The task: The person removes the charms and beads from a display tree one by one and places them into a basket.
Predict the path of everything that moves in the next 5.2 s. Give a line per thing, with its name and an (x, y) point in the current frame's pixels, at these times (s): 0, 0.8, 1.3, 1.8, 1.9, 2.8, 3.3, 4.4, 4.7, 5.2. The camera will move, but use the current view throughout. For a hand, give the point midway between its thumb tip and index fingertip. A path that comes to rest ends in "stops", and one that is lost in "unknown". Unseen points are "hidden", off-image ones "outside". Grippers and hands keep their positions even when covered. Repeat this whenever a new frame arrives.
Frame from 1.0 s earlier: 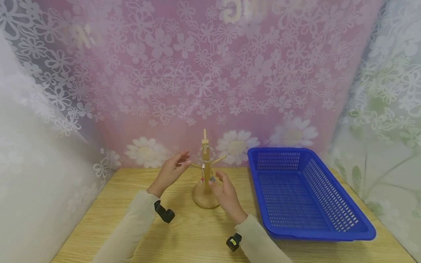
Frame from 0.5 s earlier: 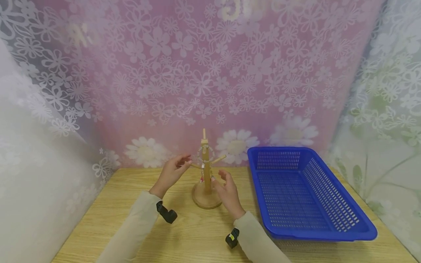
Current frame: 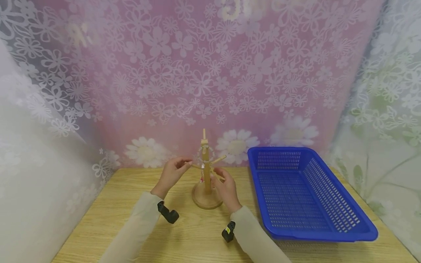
small figurine keychain: (212, 177) (212, 177) (212, 178) (213, 179) (213, 179) (216, 178) (218, 175) (222, 168) (223, 167) (226, 165)
right hand: (217, 170) (215, 174) (215, 181) (217, 183) (218, 184) (221, 184) (221, 182) (226, 174) (227, 172) (230, 170)

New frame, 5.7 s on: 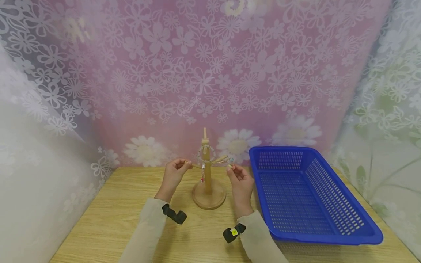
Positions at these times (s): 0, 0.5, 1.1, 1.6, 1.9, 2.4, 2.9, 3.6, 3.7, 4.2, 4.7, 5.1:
small figurine keychain: (230, 161) (232, 158) (233, 155) (234, 149) (239, 147) (255, 152) (262, 156) (269, 158) (271, 158) (283, 157) (287, 160) (286, 164)
right hand: (233, 167) (235, 164) (235, 160) (236, 156) (242, 153) (257, 157) (264, 162) (271, 164) (273, 163) (284, 162) (291, 166) (292, 169)

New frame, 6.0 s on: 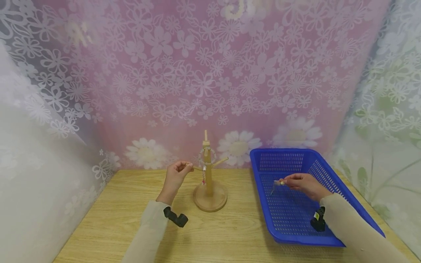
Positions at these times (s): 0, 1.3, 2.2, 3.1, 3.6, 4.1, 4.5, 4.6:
small figurine keychain: (277, 184) (279, 198) stops
right hand: (287, 181) (278, 170) (252, 165) (225, 162) (220, 157) stops

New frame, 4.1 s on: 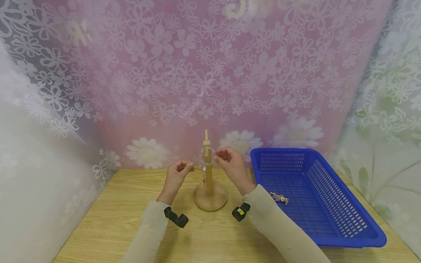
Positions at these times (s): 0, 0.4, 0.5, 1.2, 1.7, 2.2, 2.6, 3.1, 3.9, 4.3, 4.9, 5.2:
white bead bracelet: (207, 156) (207, 157) (207, 157) (207, 157) (207, 158) (207, 157) (207, 157) (207, 157) (206, 159) (205, 162) (214, 164) (226, 163)
right hand: (219, 155) (219, 155) (219, 155) (218, 154) (217, 153) (216, 153) (216, 151) (215, 152) (215, 155) (215, 157) (224, 159) (236, 158)

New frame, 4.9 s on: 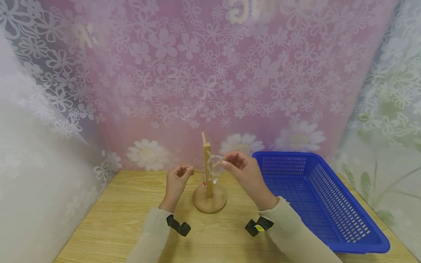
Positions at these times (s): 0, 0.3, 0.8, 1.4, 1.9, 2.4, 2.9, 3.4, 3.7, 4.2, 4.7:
white bead bracelet: (216, 166) (228, 166) (247, 166) (266, 167) (275, 167) (280, 167) (286, 168) (289, 175) (288, 179) (289, 185) (288, 187)
left hand: (198, 169) (197, 169) (196, 171) (198, 175) (200, 177) (203, 180) (199, 176) (194, 161) (191, 152) (188, 140) (192, 138)
right hand: (226, 161) (238, 161) (258, 161) (276, 162) (284, 162) (289, 163) (295, 163) (297, 169) (295, 173) (295, 178) (292, 181)

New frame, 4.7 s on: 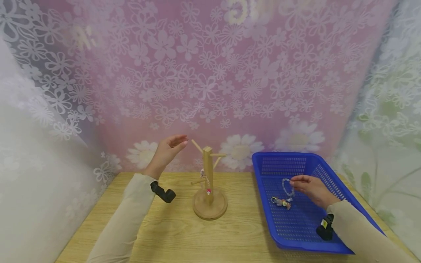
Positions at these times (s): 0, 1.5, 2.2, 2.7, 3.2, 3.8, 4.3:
white bead bracelet: (288, 188) (290, 191) (285, 200) stops
left hand: (192, 139) (201, 144) (196, 147) stops
right hand: (292, 181) (294, 182) (296, 178) (284, 181) (272, 177) (248, 176) (225, 185)

